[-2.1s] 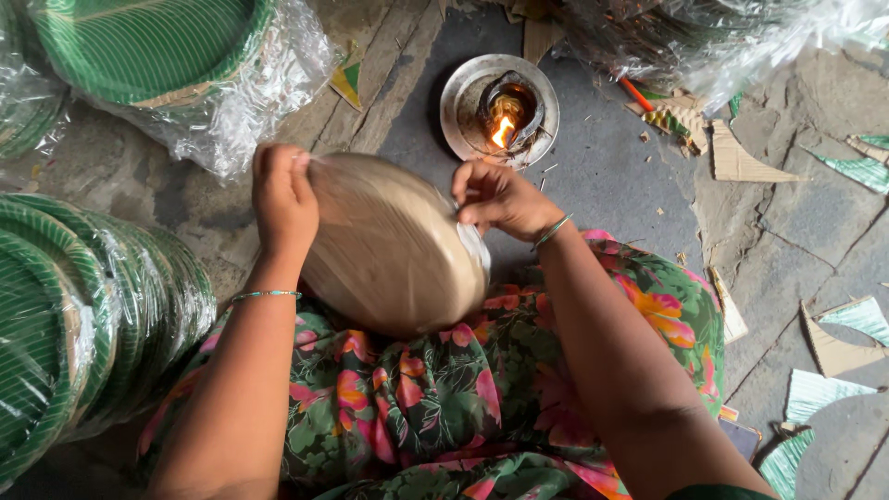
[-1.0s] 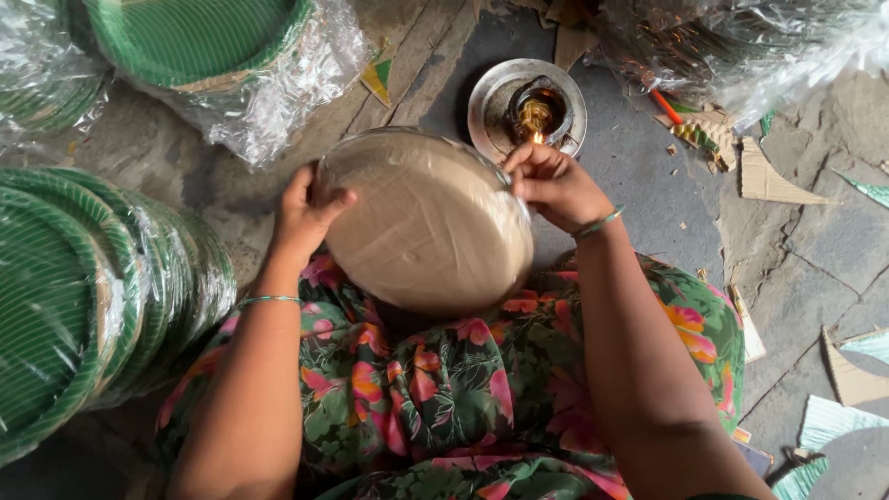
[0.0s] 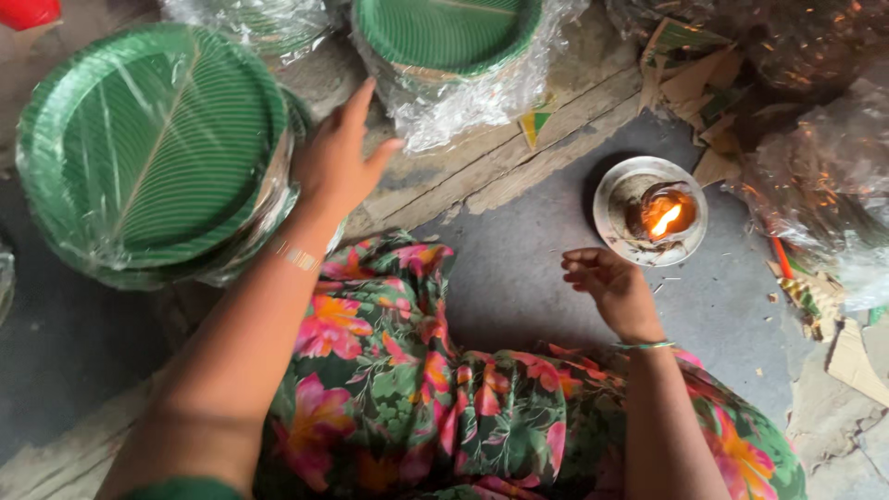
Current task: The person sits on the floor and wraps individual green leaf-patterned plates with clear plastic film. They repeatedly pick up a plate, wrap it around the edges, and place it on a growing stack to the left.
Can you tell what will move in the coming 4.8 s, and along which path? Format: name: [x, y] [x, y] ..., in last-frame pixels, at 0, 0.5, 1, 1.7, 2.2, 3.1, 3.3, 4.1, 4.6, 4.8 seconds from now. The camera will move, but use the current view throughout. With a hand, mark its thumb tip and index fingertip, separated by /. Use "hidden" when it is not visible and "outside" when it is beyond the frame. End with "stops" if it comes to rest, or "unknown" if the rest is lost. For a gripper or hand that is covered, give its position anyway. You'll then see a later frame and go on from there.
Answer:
plastic-wrapped pack of green plates: [447, 25] outside outside [540, 185] [514, 207] [664, 384] [637, 112] [576, 278] [566, 261] [569, 294]
left hand: [399, 147]/[363, 78] [431, 37]/[429, 30] outside [384, 194]/[390, 193] [459, 224]/[411, 198] [428, 131]/[426, 123] [461, 110]/[461, 100] [560, 183]/[552, 179] [523, 160]/[523, 157] [513, 193]/[515, 187]
right hand: [575, 272]/[569, 261] [558, 277]/[555, 266] [579, 256]/[590, 219] [631, 286]/[633, 284] [553, 250]/[610, 241] [852, 238]/[835, 239] [649, 216]/[642, 238] [658, 243]/[670, 246] [619, 254]/[622, 244] [577, 234]/[554, 236]

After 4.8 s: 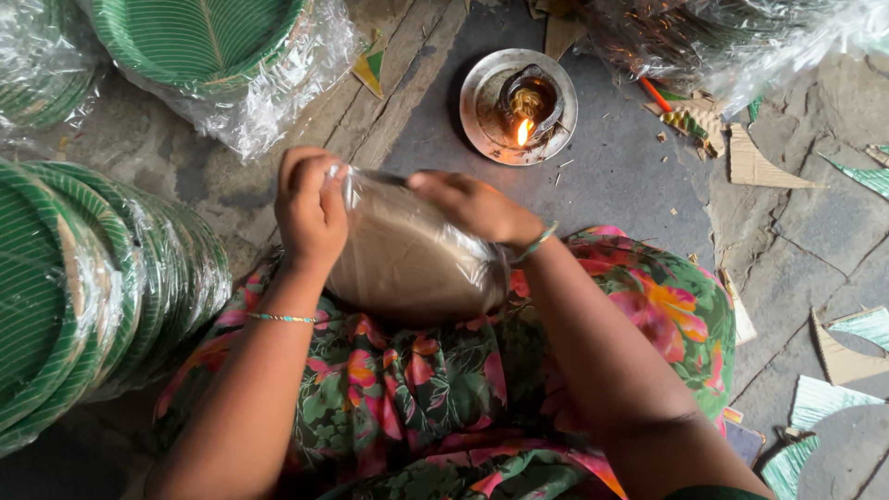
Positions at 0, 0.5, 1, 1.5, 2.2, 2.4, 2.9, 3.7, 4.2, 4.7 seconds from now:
plastic-wrapped pack of green plates: [414, 250] [402, 256] [440, 222] [388, 226] [365, 173] [371, 178] [373, 297] [430, 219] [433, 222] [420, 255]
left hand: [336, 167]/[333, 162] [254, 169]/[292, 187] [377, 224]/[357, 214] [312, 215]/[298, 174] [318, 242]/[287, 200] [340, 265]/[339, 271] [155, 272]/[145, 274] [336, 168]/[336, 167] [336, 169]/[337, 168] [404, 176]/[401, 171]
right hand: [414, 180]/[403, 189] [404, 181]/[405, 167] [526, 135]/[525, 148] [477, 198]/[482, 189] [454, 210]/[456, 207] [467, 232]/[467, 233] [588, 200]/[565, 145] [501, 149]/[499, 151] [510, 152]/[524, 145] [439, 192]/[433, 179]

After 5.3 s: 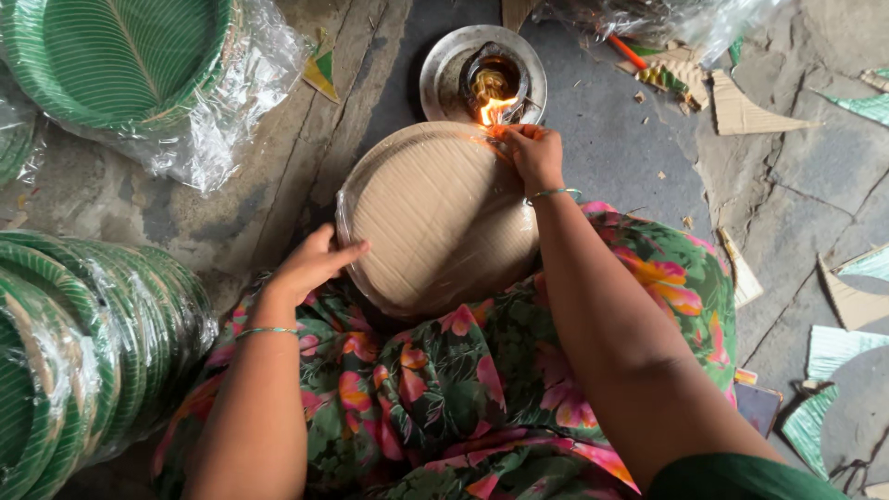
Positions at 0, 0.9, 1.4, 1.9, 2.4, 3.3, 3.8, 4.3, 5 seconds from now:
plastic-wrapped pack of green plates: [438, 218] outside outside stops
plastic-wrapped pack of green plates: [118, 44] [118, 44] [118, 44] [112, 32] outside [347, 182] [324, 175] [303, 463] [377, 223]
left hand: [360, 237]/[350, 238] [22, 386]/[22, 374] [209, 191]/[107, 137] [151, 72]/[158, 94] outside [306, 274]/[285, 268] [300, 243]/[313, 243] [10, 429]/outside [296, 144]/[290, 143]
right hand: [494, 120]/[492, 124] [429, 172]/[427, 168] [433, 183]/[431, 180] [436, 187]/[433, 182] [401, 181]/[395, 150] [445, 202]/[466, 191] [429, 204]/[431, 209] [563, 126]/[557, 112] [430, 150]/[450, 151]

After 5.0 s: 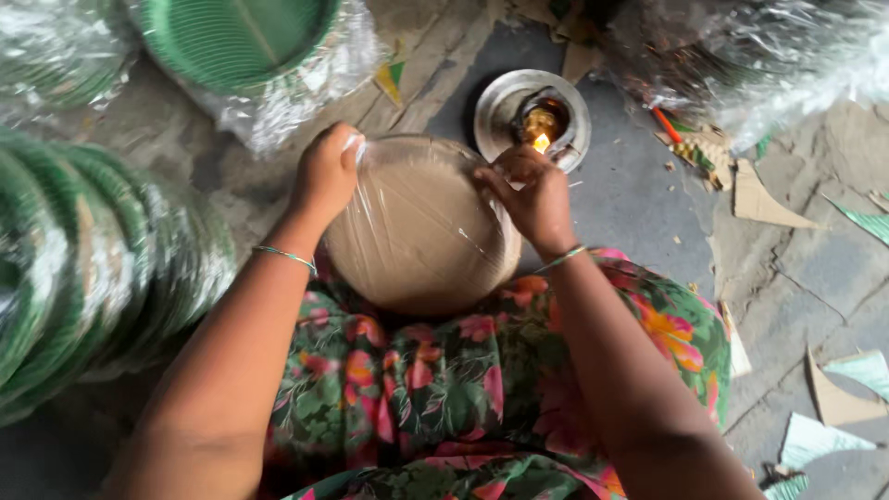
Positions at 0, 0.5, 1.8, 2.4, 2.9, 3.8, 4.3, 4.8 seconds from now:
plastic-wrapped pack of green plates: [421, 225] [459, 235] [462, 233] [426, 228] [375, 203] [395, 197] [411, 57] [433, 230]
left hand: [360, 139]/[354, 137] [428, 137]/[419, 138] [387, 239]/[370, 237] [364, 216]/[332, 209] [342, 232]/[282, 172] [312, 245]/[304, 249] [263, 137]/[267, 133] [343, 170]/[342, 170]
right hand: [481, 172]/[499, 178] [535, 159]/[554, 160] [559, 152]/[554, 155] [520, 167]/[523, 175] [479, 206]/[488, 186] [501, 238]/[503, 230] [511, 154]/[509, 172] [509, 168]/[510, 176]

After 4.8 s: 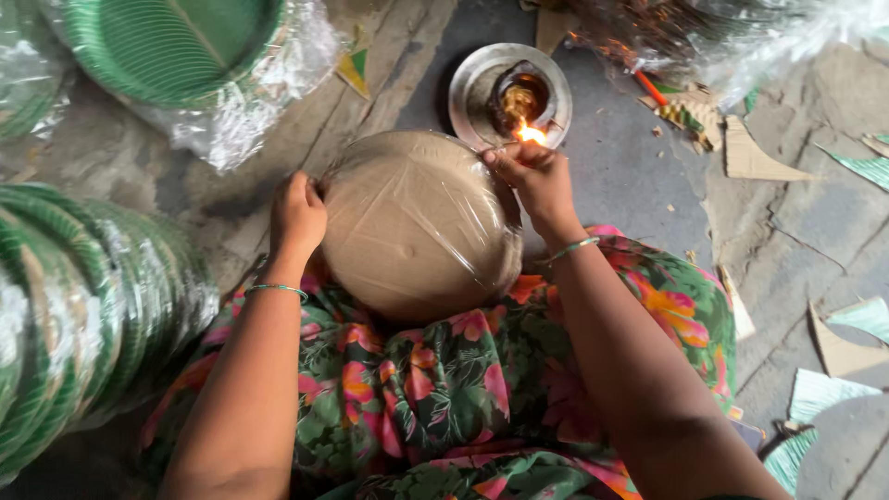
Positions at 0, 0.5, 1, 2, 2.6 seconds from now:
plastic-wrapped pack of green plates: [418, 228] [446, 228] [379, 247] [450, 223] [381, 232]
left hand: [315, 174]/[313, 174] [356, 174]/[352, 176] [284, 156]/[285, 150] [384, 229]/[355, 219] [313, 239]/[261, 165]
right hand: [491, 154]/[492, 162] [516, 138]/[536, 133] [458, 233]/[450, 203] [518, 128]/[519, 139] [485, 230]/[475, 207]

